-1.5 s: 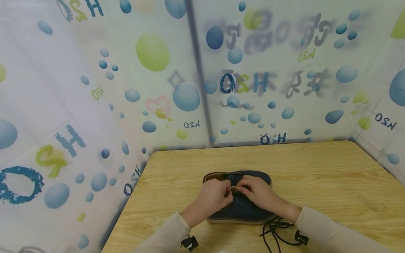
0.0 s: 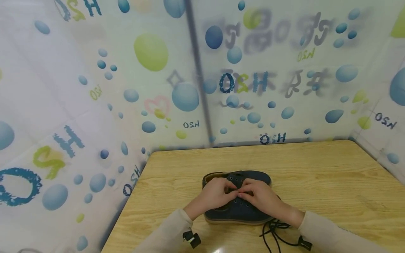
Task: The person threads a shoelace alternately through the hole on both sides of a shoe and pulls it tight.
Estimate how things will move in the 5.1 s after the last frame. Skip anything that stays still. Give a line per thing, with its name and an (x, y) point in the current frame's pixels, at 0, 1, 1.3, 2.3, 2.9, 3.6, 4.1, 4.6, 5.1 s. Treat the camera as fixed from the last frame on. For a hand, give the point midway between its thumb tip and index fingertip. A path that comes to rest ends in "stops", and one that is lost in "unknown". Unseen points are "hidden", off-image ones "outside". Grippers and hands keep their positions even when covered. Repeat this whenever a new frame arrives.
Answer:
black shoelace: (236, 192) (228, 193) (214, 196) (231, 192) (218, 203) stops
black shoelace: (275, 231) (275, 231) (275, 231) (275, 231) (275, 238) (275, 245) (273, 233) (265, 233) (265, 233)
left hand: (235, 192) (216, 211) (193, 205) (221, 204) (214, 191) (216, 190) (222, 191) (219, 196) (227, 176)
right hand: (233, 196) (233, 197) (233, 197) (237, 194) (250, 227) (260, 233) (245, 207) (244, 180) (240, 182)

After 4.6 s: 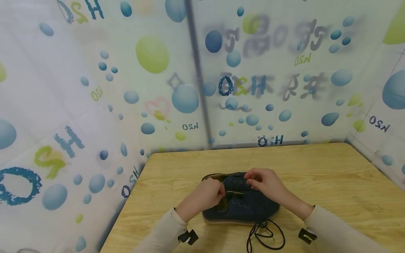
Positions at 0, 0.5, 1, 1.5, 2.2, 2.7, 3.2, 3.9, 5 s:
black shoelace: (264, 233) (264, 233) (264, 233) (263, 233) (260, 227) (229, 154) (221, 152) (236, 173) (237, 170)
left hand: (219, 197) (226, 177) (229, 181) (234, 183) (233, 164) (214, 125) (200, 116) (231, 173) (230, 173)
right hand: (243, 181) (239, 183) (237, 183) (237, 184) (238, 184) (238, 183) (252, 183) (236, 175) (234, 170)

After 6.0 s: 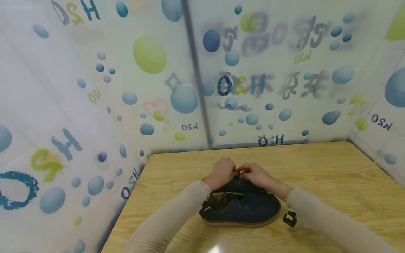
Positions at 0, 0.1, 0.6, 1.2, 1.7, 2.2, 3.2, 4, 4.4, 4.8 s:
black shoelace: (237, 171) (238, 172) (237, 172) (233, 174) (233, 155) (217, 150) (200, 167) (233, 174) (236, 175) (238, 176)
left hand: (233, 175) (233, 175) (233, 172) (232, 169) (219, 131) (176, 117) (159, 118) (228, 178) (230, 180) (231, 181)
right hand: (236, 173) (235, 172) (237, 177) (236, 176) (235, 174) (239, 182) (254, 142) (236, 181) stops

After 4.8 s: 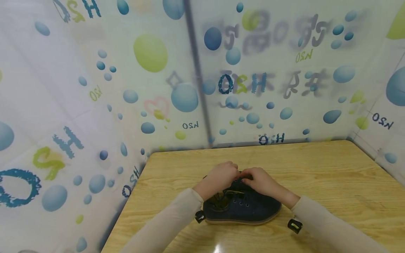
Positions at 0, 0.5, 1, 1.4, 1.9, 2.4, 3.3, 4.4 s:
black shoelace: (239, 174) (239, 177) (239, 176) (241, 174) (224, 161) (226, 168) (228, 171) (217, 165)
left hand: (232, 180) (234, 181) (237, 181) (238, 175) (209, 134) (226, 159) (218, 184) (190, 156)

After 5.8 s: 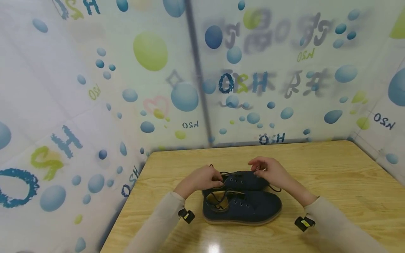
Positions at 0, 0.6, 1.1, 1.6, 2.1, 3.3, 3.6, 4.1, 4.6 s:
black shoelace: (237, 174) (235, 173) (233, 173) (231, 173) (231, 171) (230, 167) (229, 156) (225, 156) (224, 158)
left hand: (219, 183) (221, 174) (222, 175) (217, 181) (224, 172) (225, 158) (215, 129) (201, 127) (200, 134)
right hand: (248, 168) (244, 163) (240, 174) (235, 169) (230, 171) (230, 170) (232, 171) stops

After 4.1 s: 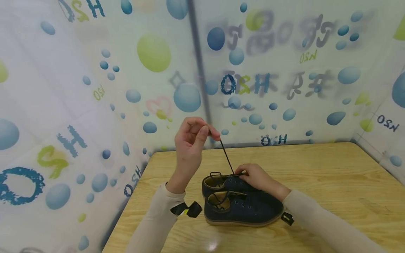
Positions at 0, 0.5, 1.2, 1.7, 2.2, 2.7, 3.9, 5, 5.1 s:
black shoelace: (227, 156) (226, 158) (224, 169) (232, 173) (229, 173) (229, 174) (234, 179) (219, 175) (220, 176)
left hand: (203, 127) (202, 134) (225, 155) (225, 176) (223, 177) (223, 176) (231, 182) (216, 167) (217, 175)

